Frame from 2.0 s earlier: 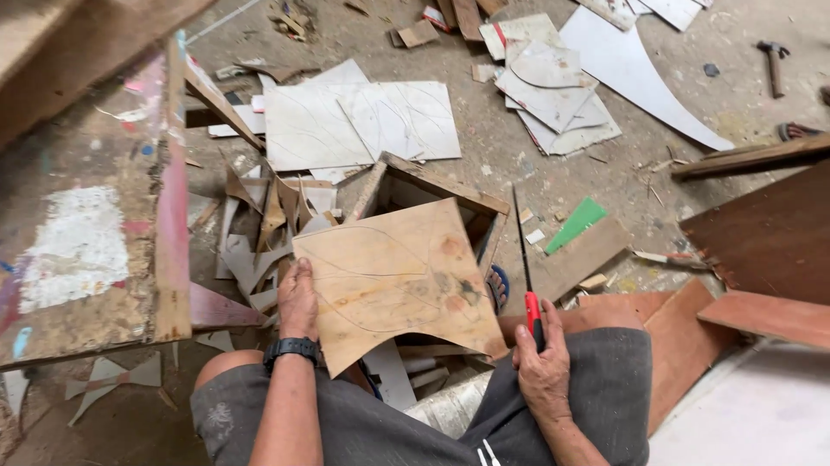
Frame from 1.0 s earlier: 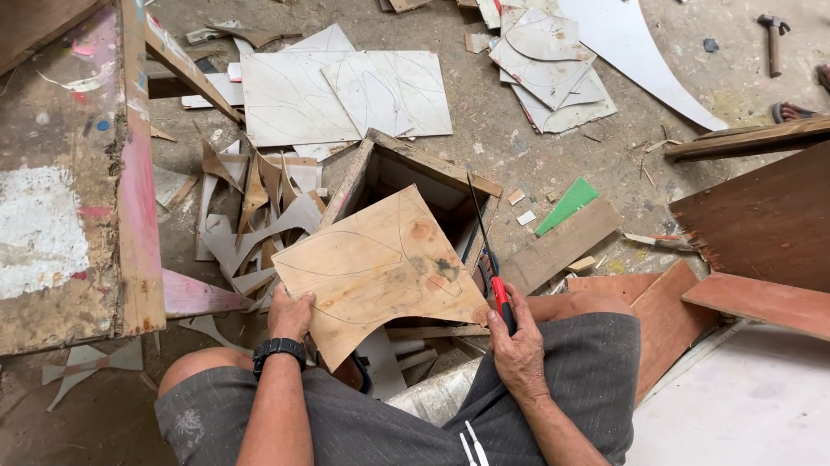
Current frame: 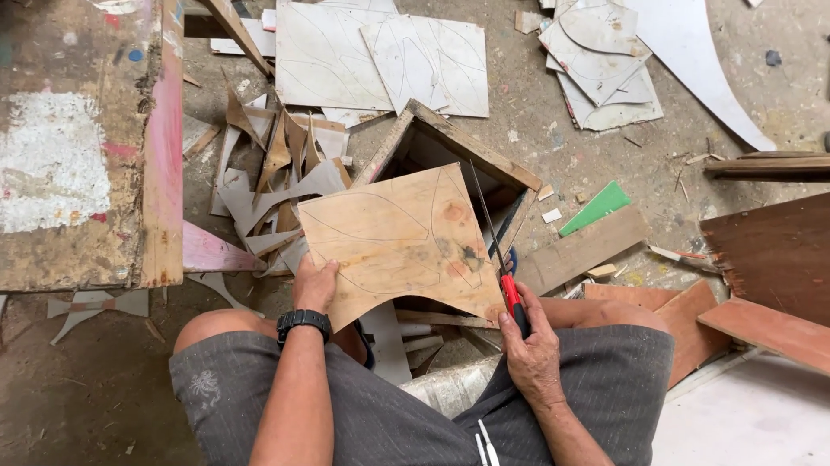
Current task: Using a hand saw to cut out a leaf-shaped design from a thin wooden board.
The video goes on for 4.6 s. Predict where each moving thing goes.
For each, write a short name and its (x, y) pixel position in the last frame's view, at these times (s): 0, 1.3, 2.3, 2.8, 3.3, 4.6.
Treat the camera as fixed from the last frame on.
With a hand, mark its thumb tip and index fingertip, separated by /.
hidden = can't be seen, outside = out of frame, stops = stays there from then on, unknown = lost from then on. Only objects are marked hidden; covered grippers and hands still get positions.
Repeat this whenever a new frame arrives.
thin plywood board with leaf drawings: (396, 249) (406, 256) (404, 248) (407, 251) (417, 251) (410, 280)
hand saw with red and black handle: (507, 281) (509, 278) (505, 278) (507, 280) (526, 287) (486, 293)
left hand: (333, 261)/(324, 259) (335, 209)/(322, 199) (330, 261)/(324, 271) (352, 267)/(341, 283) (403, 216)/(398, 196) (405, 226)/(392, 230)
right hand: (505, 315)/(518, 284) (506, 312)/(522, 281) (503, 310)/(514, 282) (506, 314)/(516, 284) (530, 324)/(535, 290) (492, 327)/(493, 296)

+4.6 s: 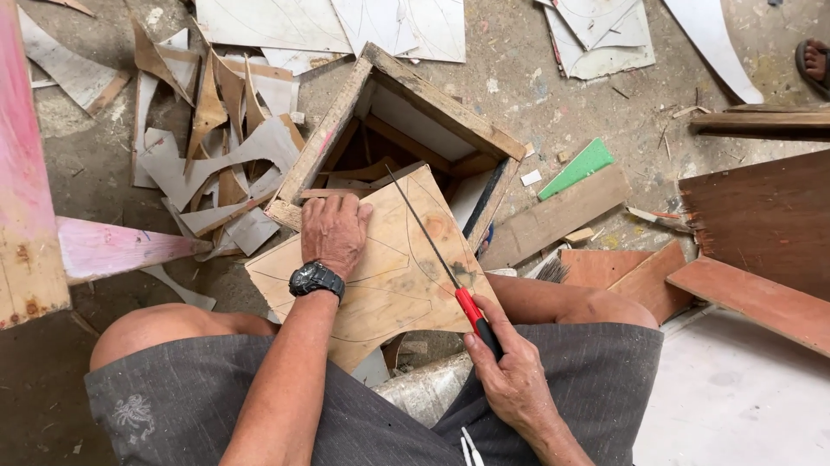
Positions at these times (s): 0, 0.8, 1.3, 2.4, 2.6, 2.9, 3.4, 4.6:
thin plywood board with leaf drawings: (376, 269) (379, 265) (381, 234) (417, 261) (412, 263) (408, 273) (409, 274) (406, 264)
hand saw with red and black handle: (463, 295) (457, 296) (492, 291) (469, 273) (457, 281) (438, 292) (447, 291) (415, 285)
left hand: (368, 207)/(352, 211) (282, 283)/(276, 293) (277, 201)/(269, 184) (371, 192)/(364, 194) (358, 199)/(354, 194) (342, 225)/(327, 205) (347, 238)/(326, 231) (328, 220)/(321, 234)
right hand: (470, 337)/(471, 297) (467, 342)/(472, 296) (498, 335)/(505, 292) (475, 316)/(479, 277) (466, 329)/(472, 285) (454, 337)/(450, 291) (464, 337)/(462, 290) (446, 330)/(431, 282)

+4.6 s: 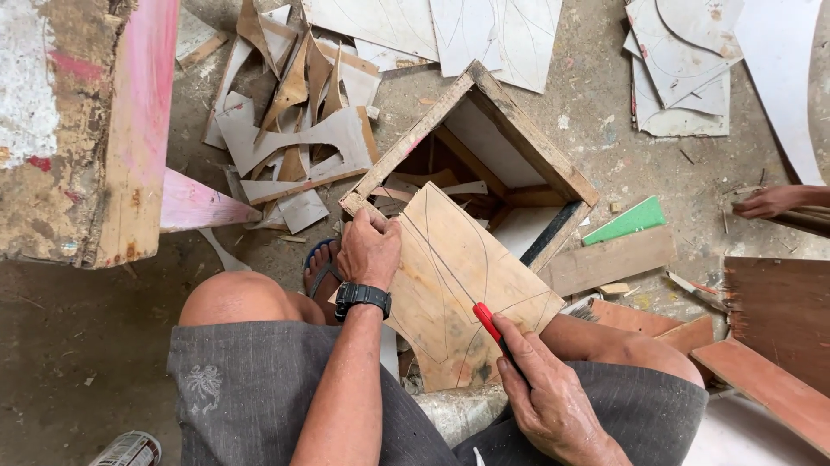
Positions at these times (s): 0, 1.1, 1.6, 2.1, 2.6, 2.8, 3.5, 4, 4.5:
hand saw with red and black handle: (480, 309) (480, 313) (462, 295) (479, 317) (485, 318) (458, 286) (457, 290) (455, 288) (478, 314)
left hand: (393, 221)/(383, 234) (394, 222)/(379, 238) (393, 223)/(378, 238) (392, 223)/(377, 238) (394, 222)/(376, 239) (392, 221)/(376, 239) (388, 233)/(368, 237) (392, 232)/(381, 253) (390, 231)/(379, 257)
right hand: (503, 363)/(498, 311) (504, 366)/(492, 314) (485, 342)/(468, 293) (506, 370)/(487, 313) (508, 370)/(491, 312) (481, 331)/(461, 283) (479, 340)/(462, 286) (481, 340)/(460, 286) (507, 369)/(484, 312)

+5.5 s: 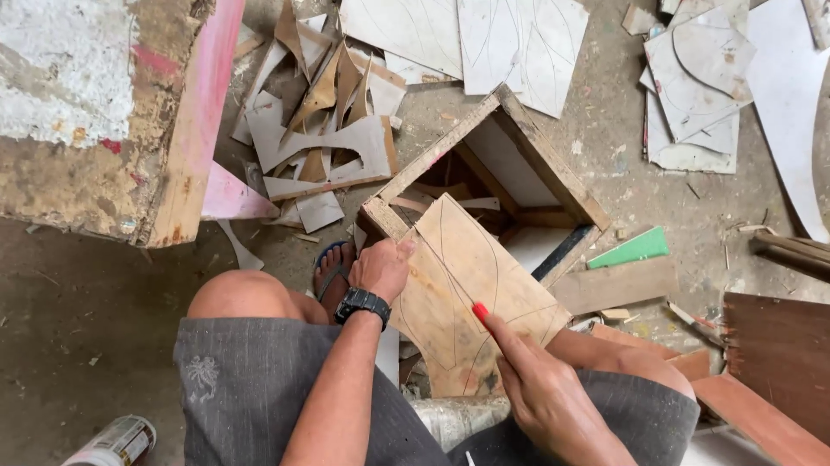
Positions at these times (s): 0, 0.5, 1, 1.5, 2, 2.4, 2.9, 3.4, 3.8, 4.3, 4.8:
hand saw with red and black handle: (479, 309) (478, 307) (483, 312) (484, 309) (497, 319) (527, 361) (525, 361) (502, 336) (486, 317) (486, 316) (481, 311)
left hand: (409, 239)/(395, 264) (410, 238)/(395, 262) (409, 240)/(392, 258) (408, 241)/(391, 258) (409, 241)/(393, 261) (408, 240)/(393, 262) (410, 240)/(394, 257) (411, 241)/(395, 259) (410, 240)/(395, 262) (410, 238)/(394, 257) (428, 257)/(396, 263)
right hand: (500, 359)/(483, 306) (500, 358)/(484, 306) (506, 362)/(488, 310) (507, 361)/(490, 310) (519, 369)/(499, 317) (561, 418)/(537, 359) (551, 419)/(529, 354) (528, 393)/(510, 329) (509, 368)/(489, 316) (510, 367)/(493, 319) (507, 363)/(483, 310)

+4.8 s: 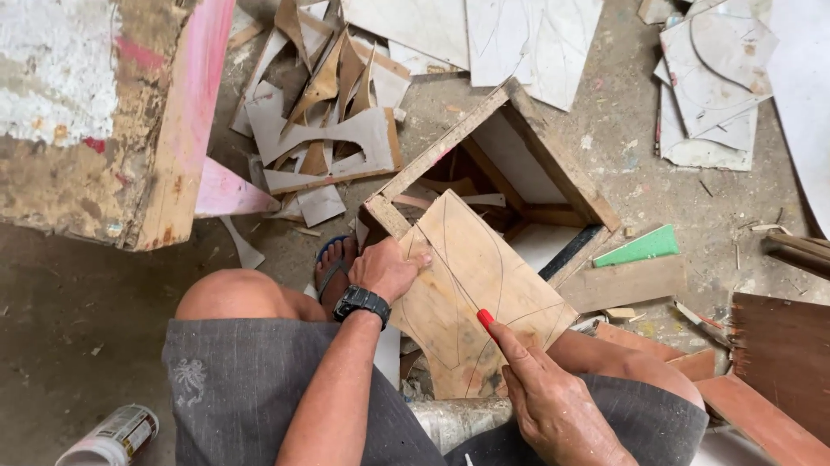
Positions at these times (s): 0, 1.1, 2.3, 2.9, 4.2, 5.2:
hand saw with red and black handle: (484, 316) (513, 350) (486, 316) (489, 319) (484, 314) (522, 361)
right hand: (509, 369)/(486, 314) (542, 409)/(529, 349) (510, 371)/(492, 316) (512, 372)/(492, 315) (507, 365)/(486, 313) (551, 417)/(528, 355)

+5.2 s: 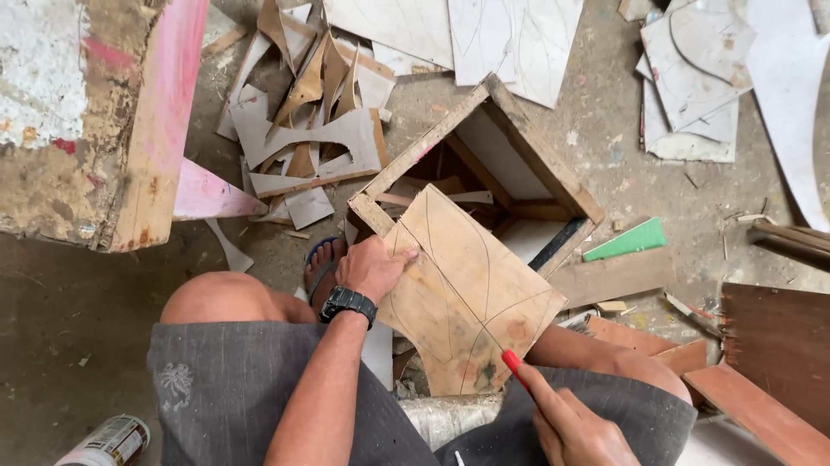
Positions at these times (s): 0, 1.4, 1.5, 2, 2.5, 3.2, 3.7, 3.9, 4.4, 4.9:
hand saw with red and black handle: (508, 357) (464, 312) (465, 311) (464, 299) (488, 324) (490, 326) (473, 300) (473, 304) (520, 354) (474, 305)
left hand: (416, 248)/(386, 263) (428, 260)/(388, 265) (426, 259)/(388, 260) (421, 250)/(384, 251) stops
right hand: (538, 412)/(514, 351) (483, 366)/(471, 313) (486, 364)/(473, 311) (483, 348)/(468, 294) (515, 379)/(495, 318) (517, 380)/(494, 317) (500, 349)/(477, 298) (499, 354)/(478, 301) (552, 409)/(523, 352) (498, 355)/(478, 303)

